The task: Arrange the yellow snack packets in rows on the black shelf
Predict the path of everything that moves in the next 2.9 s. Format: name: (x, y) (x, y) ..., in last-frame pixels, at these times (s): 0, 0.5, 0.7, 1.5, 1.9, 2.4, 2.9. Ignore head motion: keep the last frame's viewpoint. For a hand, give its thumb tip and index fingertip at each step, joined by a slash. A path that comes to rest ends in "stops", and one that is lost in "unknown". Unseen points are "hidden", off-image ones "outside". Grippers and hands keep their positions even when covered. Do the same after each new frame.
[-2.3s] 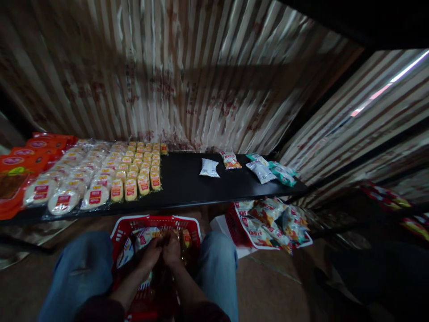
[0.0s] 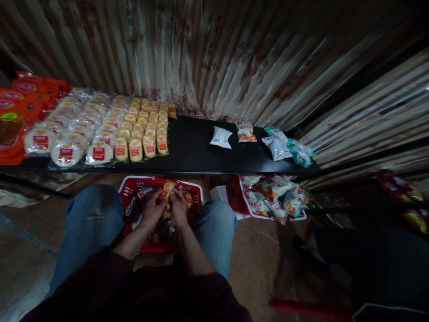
yellow snack packet with red label: (168, 190) (166, 190) (165, 190) (165, 190) (166, 194) (174, 184) (184, 154)
left hand: (167, 200)/(165, 192) (164, 198)/(164, 194) (161, 199)/(161, 196) (161, 199)/(161, 196) (167, 203)/(164, 199) (172, 201)/(173, 191) (181, 167)/(184, 159)
right hand: (171, 193)/(172, 190) (175, 191)/(173, 191) (175, 191)/(173, 190) (170, 197)/(169, 192) (168, 199)/(166, 197) (178, 192)/(178, 185) (187, 163)/(186, 158)

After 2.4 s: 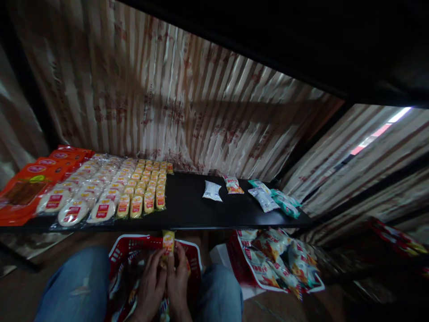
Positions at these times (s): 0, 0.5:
yellow snack packet with red label: (168, 242) (179, 208)
left hand: (165, 265)/(167, 251) (176, 222)/(178, 214)
right hand: (172, 252)/(173, 243) (181, 218)/(181, 213)

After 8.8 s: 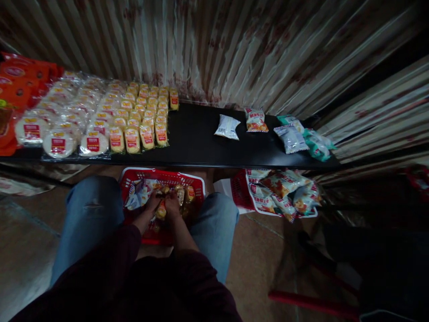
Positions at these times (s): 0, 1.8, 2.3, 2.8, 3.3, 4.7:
yellow snack packet with red label: hidden (155, 216) (160, 206) (159, 203) (167, 203) (160, 200)
right hand: (167, 195)/(165, 191) (176, 200)/(175, 200) (171, 199)/(170, 199) (167, 198)/(167, 197) (173, 197)/(172, 193) (169, 199)/(168, 199)

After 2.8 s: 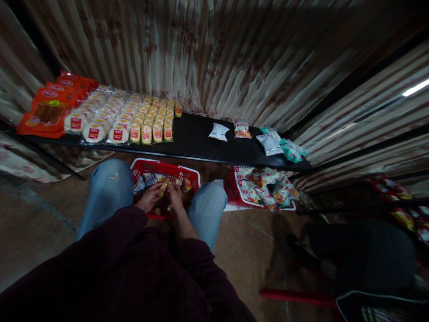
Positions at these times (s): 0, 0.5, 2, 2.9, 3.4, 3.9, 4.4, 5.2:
yellow snack packet with red label: (163, 187) (169, 188) (163, 185) (166, 184) (164, 183) (163, 184) (165, 180) (174, 173)
left hand: (163, 190)/(164, 184) (163, 190)/(163, 187) (159, 184)/(157, 179) (162, 184)/(161, 180) (163, 186)/(161, 181) (162, 187)/(160, 184) (162, 182)/(163, 177) (169, 178)/(171, 174)

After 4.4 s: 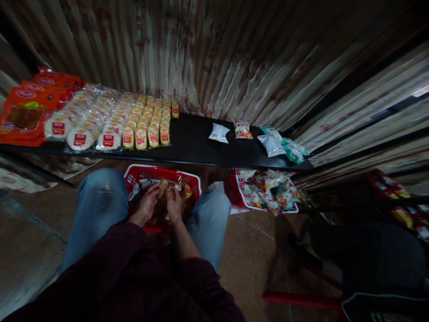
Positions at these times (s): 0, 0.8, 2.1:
yellow snack packet with red label: (163, 189) (173, 181) (185, 143)
left hand: (160, 191)/(160, 185) (166, 188)/(169, 183) (180, 156)/(185, 151)
right hand: (169, 191)/(168, 187) (173, 187)/(175, 182) (186, 152)/(187, 149)

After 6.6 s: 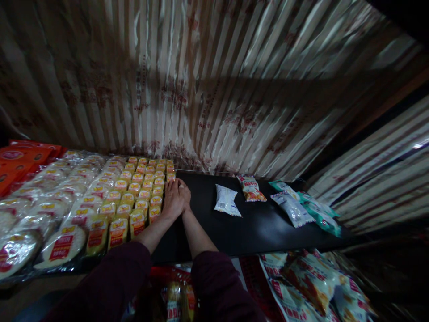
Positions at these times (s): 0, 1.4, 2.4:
left hand: (180, 188)/(185, 181) (184, 203)/(189, 197) outside/(147, 320)
right hand: (177, 187)/(174, 181) (181, 200)/(178, 191) outside/(151, 312)

